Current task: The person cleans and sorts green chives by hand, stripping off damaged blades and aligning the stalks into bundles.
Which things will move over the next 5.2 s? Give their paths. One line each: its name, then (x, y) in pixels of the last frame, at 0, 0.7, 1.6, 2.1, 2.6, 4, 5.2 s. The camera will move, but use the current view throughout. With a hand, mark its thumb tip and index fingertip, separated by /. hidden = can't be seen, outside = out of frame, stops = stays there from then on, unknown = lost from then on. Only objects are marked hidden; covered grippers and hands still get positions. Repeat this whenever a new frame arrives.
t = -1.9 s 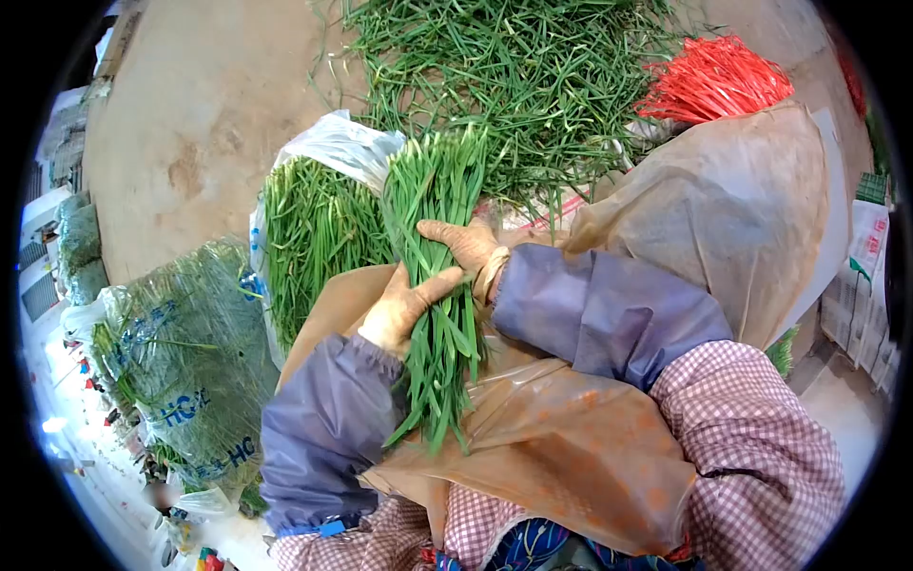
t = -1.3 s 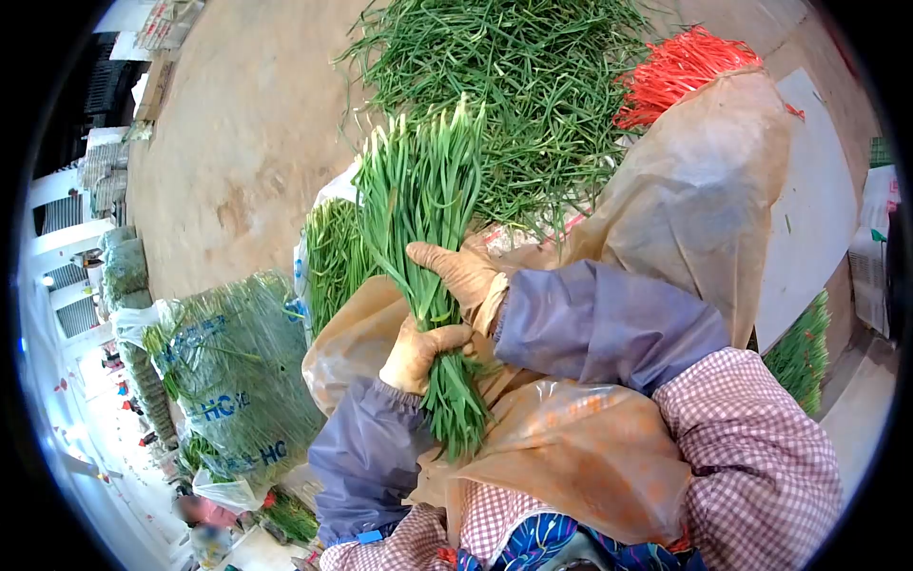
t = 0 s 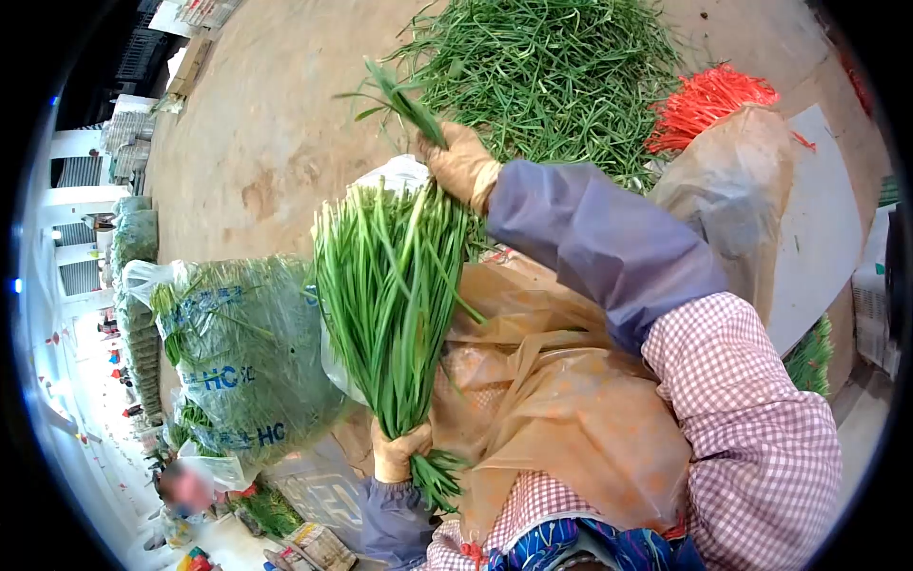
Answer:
bunch of green chives: (395, 321) (407, 329) (414, 326) (427, 320) (426, 316) (425, 317) (421, 327)
small handful of loose chive blades: (407, 104) (446, 208) (488, 40) (484, 83) (444, 125) hidden hidden
left hand: (425, 424)/(421, 416) (433, 437)/(427, 431) (439, 428)/(431, 393) (433, 440)/(427, 406) (427, 431)/(427, 409) (452, 423)/(415, 367) (439, 442)/(447, 407)
right hand: (414, 141)/(415, 136) (479, 191)/(477, 184) (479, 78)/(484, 78) (458, 123)/(462, 121) (440, 173)/(432, 156) (476, 248)/(454, 245) (563, 87)/(550, 85)

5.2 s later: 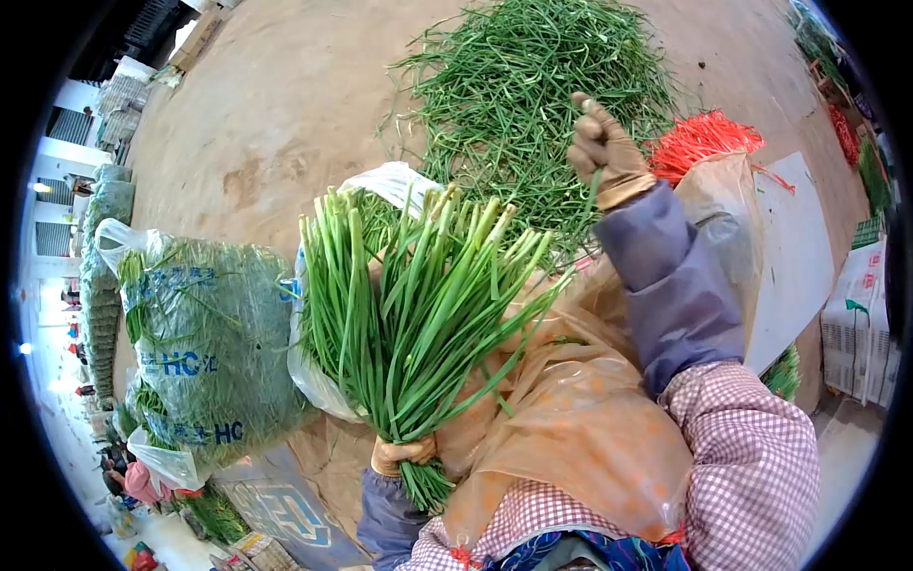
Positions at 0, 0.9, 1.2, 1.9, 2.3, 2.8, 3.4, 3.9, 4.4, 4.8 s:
bunch of green chives: (407, 325) (410, 321) (411, 319) (407, 320) (409, 323) (411, 321) (405, 326) (404, 319) (394, 311) (402, 309)
single long chive stalk: hidden hidden hidden hidden hidden hidden hidden (588, 272) (748, 181) (778, 237)
left hand: (416, 451)/(426, 414) (405, 434)/(425, 402) (406, 430)/(426, 400) (412, 439)/(430, 411) (411, 438)/(430, 411) (410, 437)/(430, 411) (409, 439)/(428, 416) (411, 432)/(428, 410) (436, 376)/(445, 361) (455, 358)/(460, 346)
right hand: (588, 102)/(573, 100) (438, 197)/(429, 211) (488, 155)/(478, 162) (554, 168)/(546, 165) (491, 259)/(493, 234) (475, 256)/(473, 249) (563, 131)/(568, 127) (544, 165)/(539, 185) (848, 117)/(833, 103) (783, 170)/(783, 162)

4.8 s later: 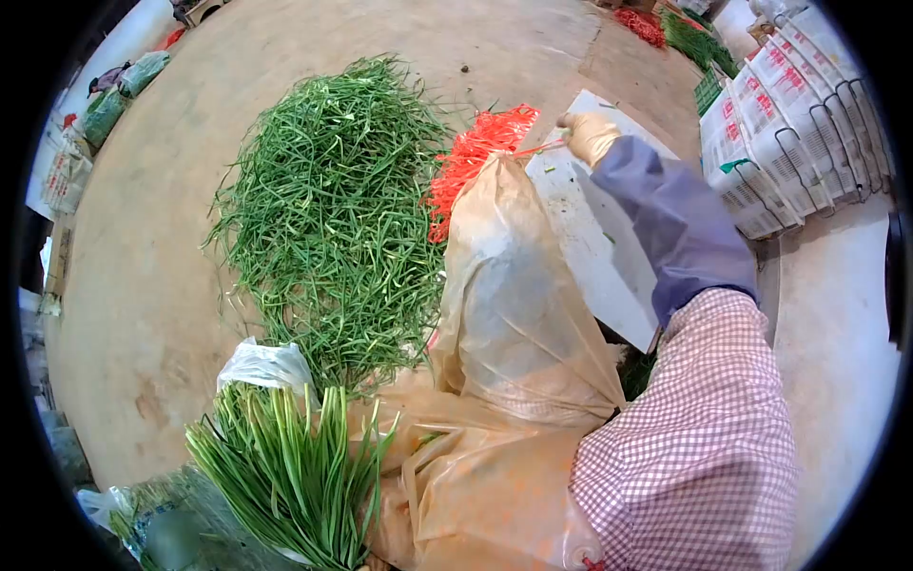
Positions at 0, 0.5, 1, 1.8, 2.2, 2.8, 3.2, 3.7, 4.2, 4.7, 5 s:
bunch of green chives: (297, 478) (291, 465) (297, 464) (305, 489) (302, 486) (300, 494) (315, 488) (310, 474) (307, 486) (323, 499) (324, 503)
red plastic tie strip: (542, 147) (561, 186) (582, 202) (597, 215) stops
single long chive stalk: (595, 194) (647, 205) stops
left hand: (357, 493)/(359, 480) (355, 481)/(357, 470) (359, 494)/(361, 481) (378, 556)/(362, 539) (376, 557)/(356, 537) (375, 561)/(351, 537) (379, 556)/(354, 533) (379, 554)/(352, 529) (379, 556)/(346, 523) (384, 569)/(351, 538) outside/(353, 538)
right hand: (560, 131)/(558, 122) (595, 185)/(587, 181) (633, 172)/(624, 162) (306, 473)/(263, 474) (314, 511)/(289, 514) outside (265, 244)/(271, 278) (281, 382)/(271, 363) (285, 377)/(274, 367) (269, 361)/(271, 358) (282, 408)/(277, 405)

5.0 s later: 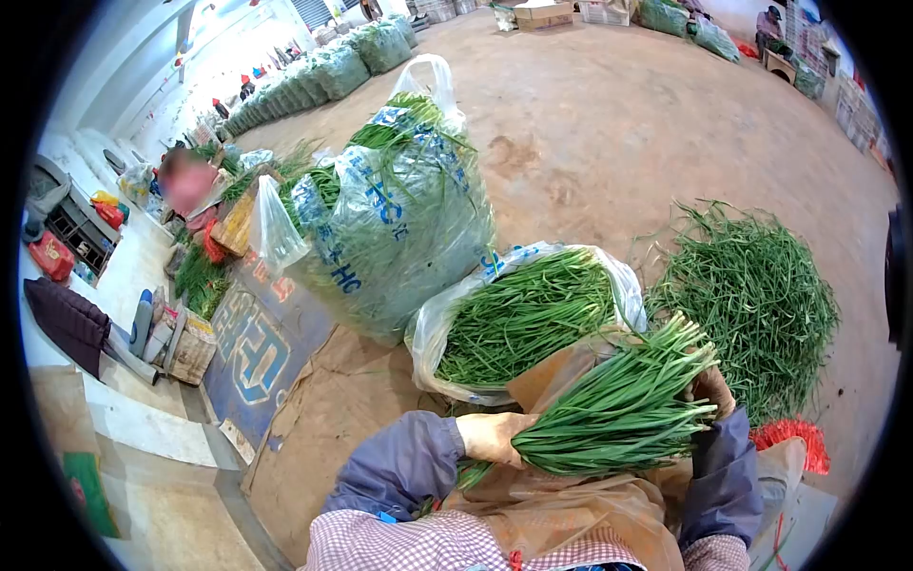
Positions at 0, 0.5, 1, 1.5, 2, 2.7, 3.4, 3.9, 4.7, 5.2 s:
bunch of green chives: (616, 410) (615, 408) (619, 408) (621, 408) (611, 406) (620, 425) (618, 430) (631, 433) (619, 437) (651, 423)
thin damaged chive blade: hidden hidden hidden hidden hidden hidden hidden hidden (647, 389) (737, 354)
left hand: (534, 470)/(556, 431) (524, 466)/(552, 429) (529, 463)/(555, 426) (531, 464)/(552, 427) (540, 465)/(556, 430) (537, 472)/(562, 433) (535, 471)/(572, 429) (528, 471)/(565, 428) (541, 470)/(570, 430) (568, 429)/(626, 382)
right hand: (691, 365)/(681, 355) (695, 360)/(679, 357) (768, 338)/(764, 321) (768, 326)/(760, 316) (686, 374)/(695, 342) (756, 358)/(756, 348) (670, 388)/(674, 372) (757, 350)/(755, 345) (674, 376)/(683, 358) (741, 356)/(730, 353)

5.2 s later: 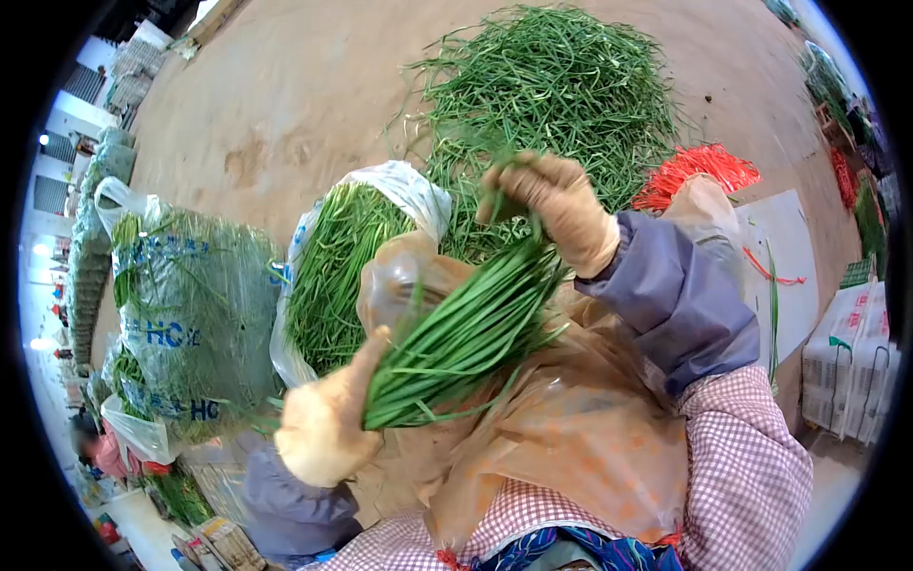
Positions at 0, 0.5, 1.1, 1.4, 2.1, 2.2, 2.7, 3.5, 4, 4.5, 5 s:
bunch of green chives: (459, 335) (475, 306) (471, 333) (476, 323) (483, 319) (483, 321) (482, 317) (477, 318) (469, 318) stops
thin damaged chive blade: (502, 178) (719, 86) hidden hidden hidden hidden hidden hidden hidden hidden hidden
left hand: (377, 414)/(380, 331) (371, 398)/(401, 345) (402, 408)/(408, 371) (405, 409)/(407, 372) (409, 406)/(414, 368) (416, 409)/(412, 368) (407, 405)/(413, 370) (415, 413)/(396, 375) (428, 411)/(395, 378) stops
right hand: (508, 177)/(492, 185) (695, 101)/(678, 99) (461, 228)/(448, 203) (565, 113)/(554, 123) (536, 185)/(542, 190) (495, 227)/(517, 219) (579, 157)/(584, 153) (627, 188)/(622, 170) (673, 218)/(653, 222) (562, 309)/(554, 298) (601, 263)/(583, 244)

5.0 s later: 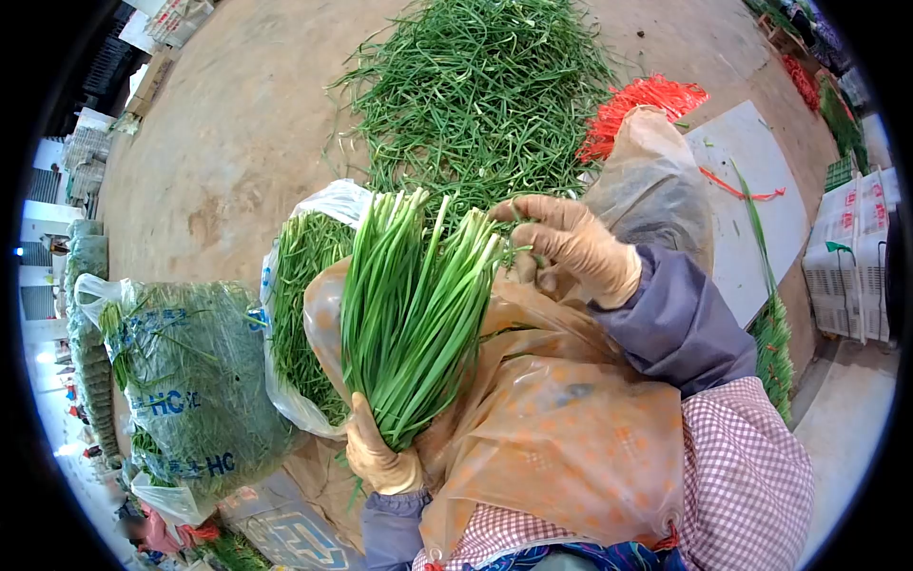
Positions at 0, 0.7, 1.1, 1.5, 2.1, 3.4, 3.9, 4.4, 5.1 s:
bunch of green chives: (411, 317) (412, 319) (413, 325) (418, 319) (405, 322) (437, 363) (476, 346) (483, 356) (476, 357)
left hand: (399, 417)/(354, 399) (394, 426)/(353, 398) (393, 427)/(351, 399) (396, 424)/(349, 397) (395, 428)/(348, 402) (420, 353)/(346, 261) (466, 329)/(478, 283) (460, 333)/(482, 293) (420, 341)/(457, 287)
right hand: (513, 234)/(497, 218) (544, 141)/(527, 146) (459, 253)/(452, 238) (440, 197)/(440, 188) (477, 156)/(469, 151) (466, 254)/(422, 249) (488, 209)/(456, 221) (492, 173)/(447, 192) (576, 266)/(528, 261)

